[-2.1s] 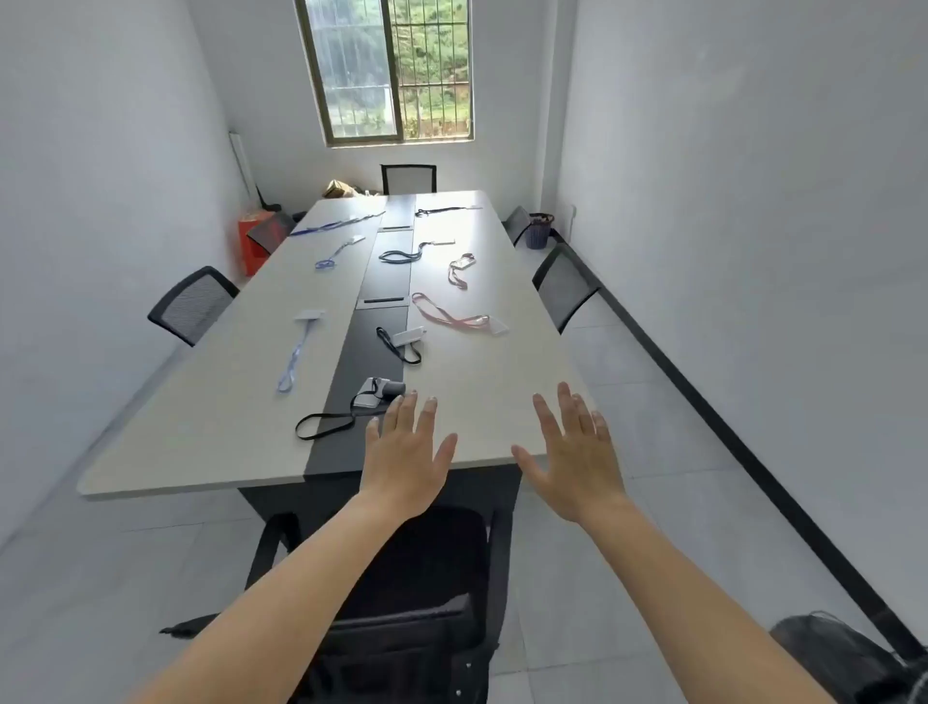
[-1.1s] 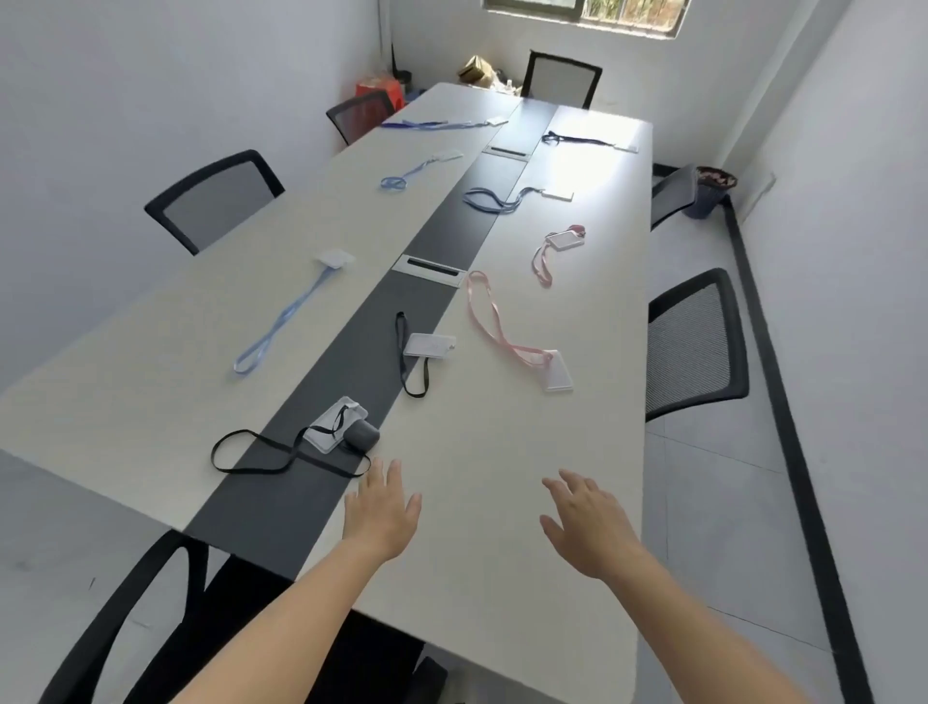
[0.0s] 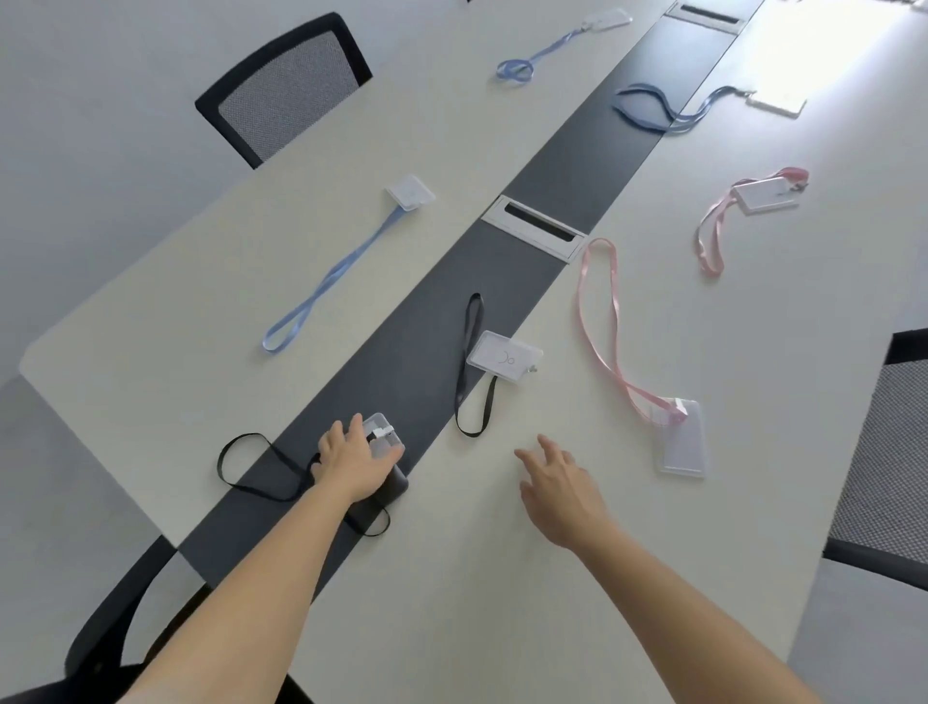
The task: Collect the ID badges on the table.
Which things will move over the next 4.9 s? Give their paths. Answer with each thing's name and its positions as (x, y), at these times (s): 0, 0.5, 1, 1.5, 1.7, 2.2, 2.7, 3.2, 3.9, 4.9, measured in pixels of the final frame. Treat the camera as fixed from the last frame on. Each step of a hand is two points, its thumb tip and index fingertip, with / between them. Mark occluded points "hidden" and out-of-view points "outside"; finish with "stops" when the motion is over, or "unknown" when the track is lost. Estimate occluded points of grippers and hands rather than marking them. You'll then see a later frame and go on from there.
ID badge with black lanyard: (373, 440) (395, 491) (413, 536) (430, 458) (455, 431) (693, 483) outside outside hidden hidden
ID badge with black lanyard: (503, 356) (495, 353) (506, 492) (567, 455) (603, 444) (870, 518) outside outside hidden hidden
ID badge with pink lanyard: (682, 438) (682, 438) (682, 438) (682, 438) (682, 438) (682, 438) (682, 438) (682, 438) (682, 438) (780, 331)
stack of ID badges with lanyards: hidden hidden hidden hidden hidden hidden hidden hidden (709, 501) (732, 361)
small black earbud case: (390, 483) (426, 509) (440, 618) (453, 645) stops
left hand: (398, 442)/(354, 415) (432, 505)/(400, 475) (458, 564)/(428, 526) (423, 465)/(416, 462) (433, 438)/(410, 394) (643, 473)/(664, 451) outside outside (696, 463)/(687, 485) (735, 341)/(721, 347)
right hand: (526, 476)/(520, 445) (500, 383)/(502, 351) (553, 520)/(521, 486) (584, 487)/(573, 477) (628, 466)/(621, 458) (915, 570)/(923, 546) outside outside (781, 441)/(762, 433) (838, 314)/(832, 319)

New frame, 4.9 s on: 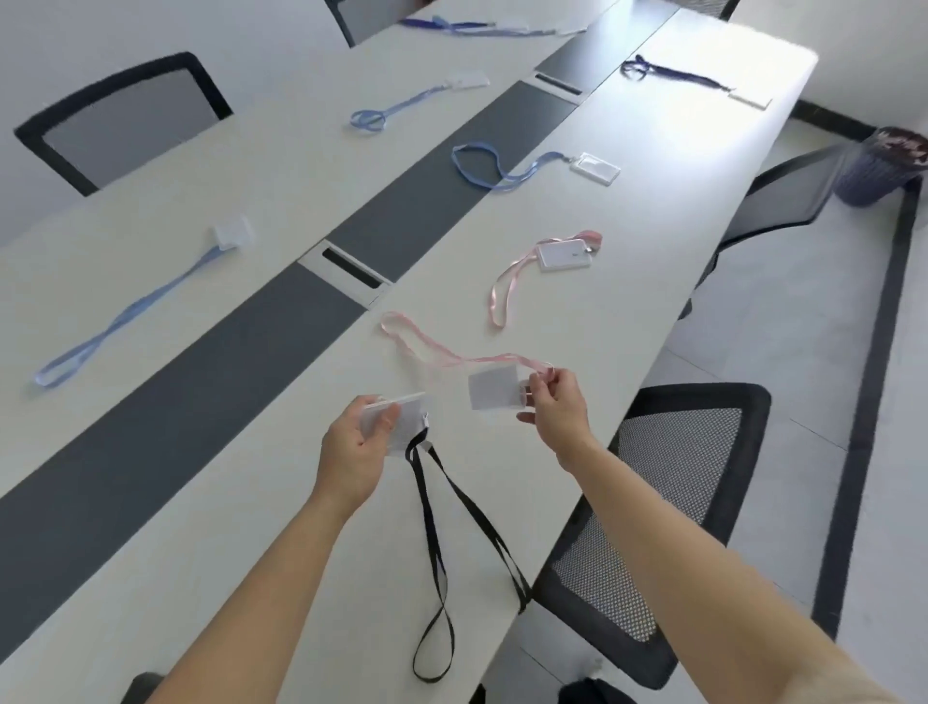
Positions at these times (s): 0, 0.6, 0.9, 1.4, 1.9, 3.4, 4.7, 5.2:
ID badge with pink lanyard: (497, 388) (734, 334) hidden hidden hidden hidden hidden hidden
ID badge with pink lanyard: (564, 254) (564, 254) (564, 254) (564, 254) hidden (560, 205) hidden hidden
ID badge with light blue lanyard: (596, 168) (596, 168) (596, 168) (596, 168) (596, 168) (596, 168) (605, 174) (631, 105)
stack of ID badges with lanyards: (396, 421) (749, 340) (831, 303) (805, 220) (710, 184) (583, 245) (604, 154) (629, 120)
left hand: (394, 403)/(395, 407) (748, 309)/(738, 315) (845, 273)/(820, 281) (817, 192)/(794, 192) (713, 158)/(701, 173) (569, 238)/(559, 241) (595, 145)/(585, 150) (615, 112)/(614, 113)
right hand: (537, 376)/(536, 380) (782, 321)/(768, 324) (877, 278)/(856, 282) (833, 218)/(809, 233) (753, 175)/(737, 186) (577, 204)/(577, 208) (604, 173)/(578, 136) (645, 79)/(638, 82)

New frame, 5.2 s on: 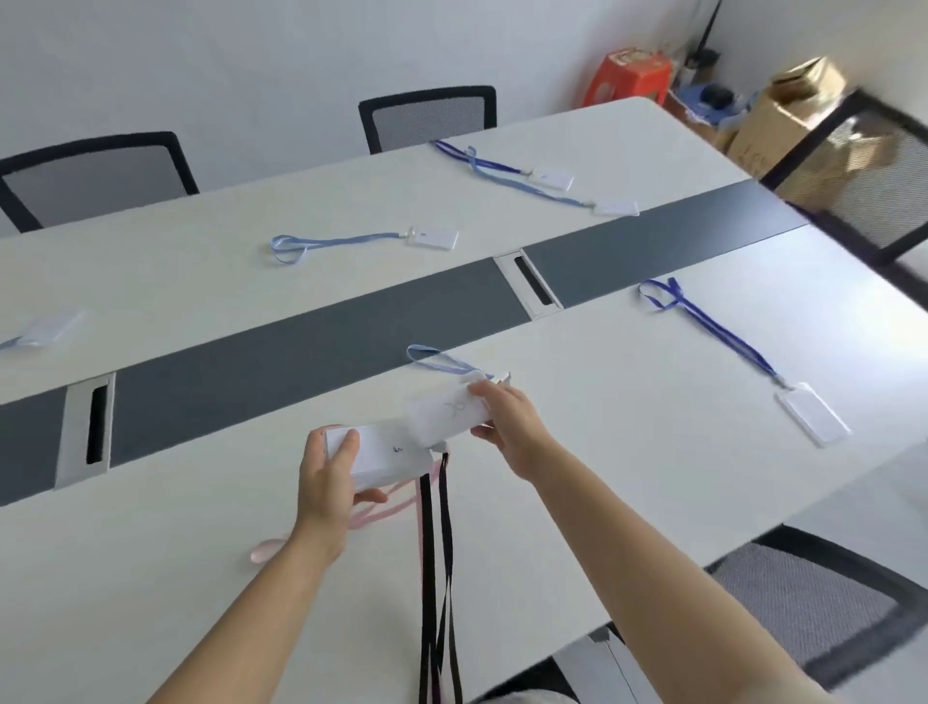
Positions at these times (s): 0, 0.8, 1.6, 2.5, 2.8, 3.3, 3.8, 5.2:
ID badge with dark blue lanyard: (812, 414) (812, 414) (812, 414) (812, 414) (805, 417) (856, 366) hidden hidden
stack of ID badges with lanyards: (380, 453) (715, 607) outside (859, 426) (876, 423) (899, 410) outside outside
left hand: (354, 435)/(357, 435) (676, 570)/(687, 556) outside (841, 404)/(826, 412) (854, 403)/(844, 411) (881, 388)/(869, 395) outside outside
right hand: (472, 389)/(460, 389) (772, 601)/(747, 565) outside (845, 415)/(805, 371) (844, 421)/(800, 374) (896, 344)/(872, 333) outside outside

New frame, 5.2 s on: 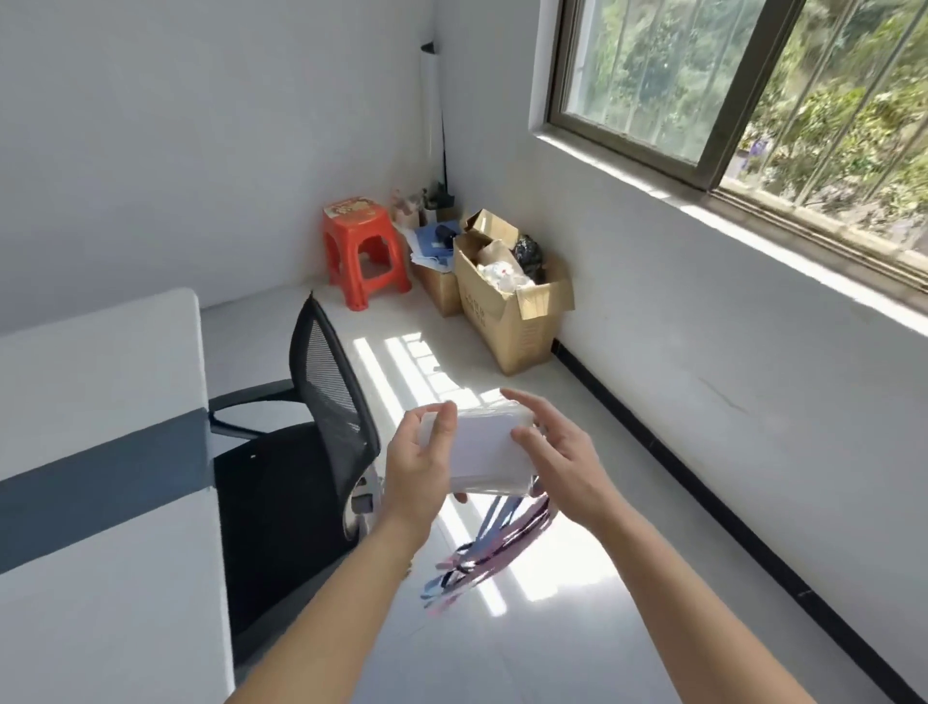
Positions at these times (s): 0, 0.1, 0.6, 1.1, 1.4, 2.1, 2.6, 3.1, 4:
stack of ID badges with lanyards: (478, 447) (502, 390) (542, 228) (453, 173) (389, 143) (260, 137) (151, 166) (4, 178) outside
left hand: (454, 400)/(453, 412) (479, 347)/(477, 364) (516, 199)/(517, 219) (424, 152)/(430, 173) (361, 126)/(369, 144) (234, 121)/(242, 135) (120, 154)/(130, 171) outside outside
right hand: (517, 427)/(501, 389) (536, 369)/(520, 345) (558, 197)/(555, 202) (459, 145)/(451, 152) (393, 119)/(388, 127) (279, 120)/(273, 124) (167, 153)/(165, 161) (8, 167)/(11, 175) outside

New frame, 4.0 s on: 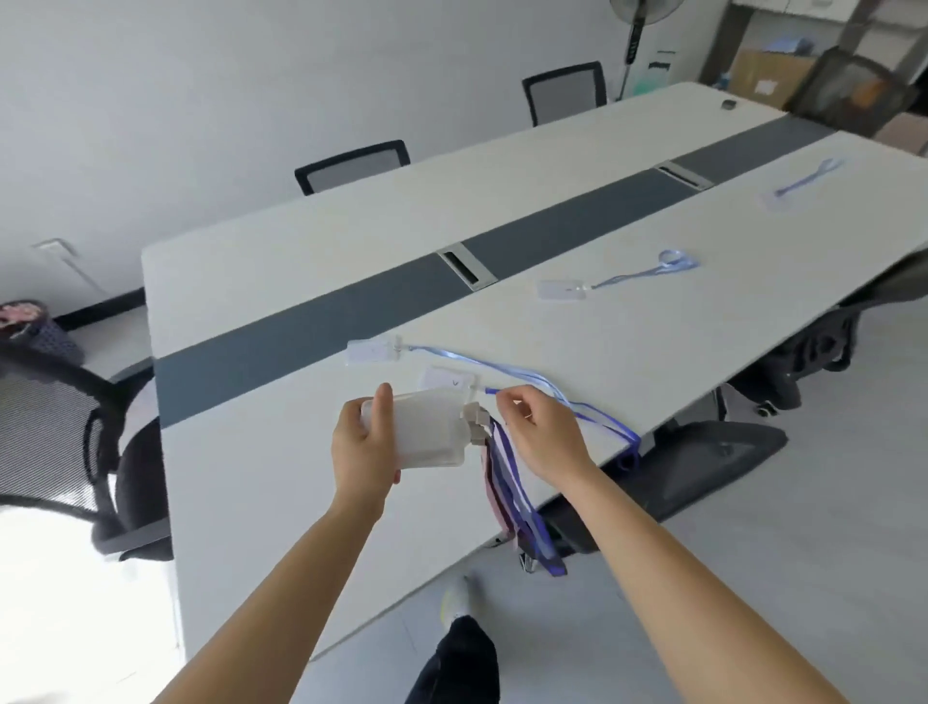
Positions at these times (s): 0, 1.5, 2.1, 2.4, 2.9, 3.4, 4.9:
ID badge with dark blue lanyard: (450, 382) (395, 374) hidden hidden hidden hidden hidden
ID badge with light blue lanyard: (373, 350) (373, 350) (373, 350) (366, 355) (413, 337) (389, 342) hidden
stack of ID badges with lanyards: (423, 428) (392, 364) (351, 376) (337, 395) (347, 375) (387, 345) (815, 306)
left hand: (382, 388)/(389, 413) (358, 337)/(374, 354) (326, 363)/(330, 370) (312, 380)/(318, 392) (321, 355)/(328, 369) (364, 313)/(369, 336) (799, 272)/(786, 289)
right hand: (506, 397)/(496, 407) (409, 337)/(408, 341) (397, 341)/(395, 323) (381, 365)/(371, 355) (418, 332)/(425, 326) (401, 317)/(404, 326) (871, 275)/(829, 307)

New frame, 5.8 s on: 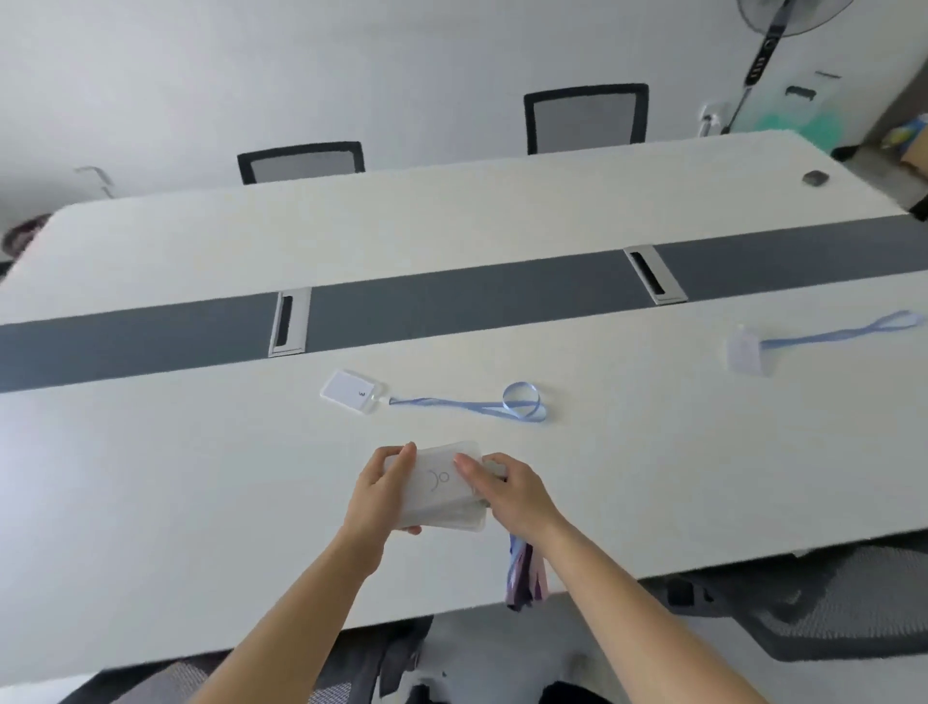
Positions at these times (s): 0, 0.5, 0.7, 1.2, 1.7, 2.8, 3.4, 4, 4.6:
ID badge with light blue lanyard: (352, 390) (352, 390) (352, 390) (360, 393) (488, 428) (702, 514) hidden hidden hidden
stack of ID badges with lanyards: (439, 486) (377, 468) (343, 466) (337, 463) (439, 454) (722, 545) outside outside (853, 403)
left hand: (414, 444)/(421, 458) (344, 434)/(346, 455) (318, 432)/(319, 451) (315, 434)/(317, 453) (419, 419)/(416, 439) (709, 502)/(680, 521) outside outside (832, 373)/(814, 390)
right hand: (459, 457)/(468, 482) (413, 400)/(420, 425) (394, 397)/(398, 395) (391, 402)/(405, 400) (526, 427)/(519, 435) (776, 495)/(774, 512) outside outside (896, 367)/(877, 361)

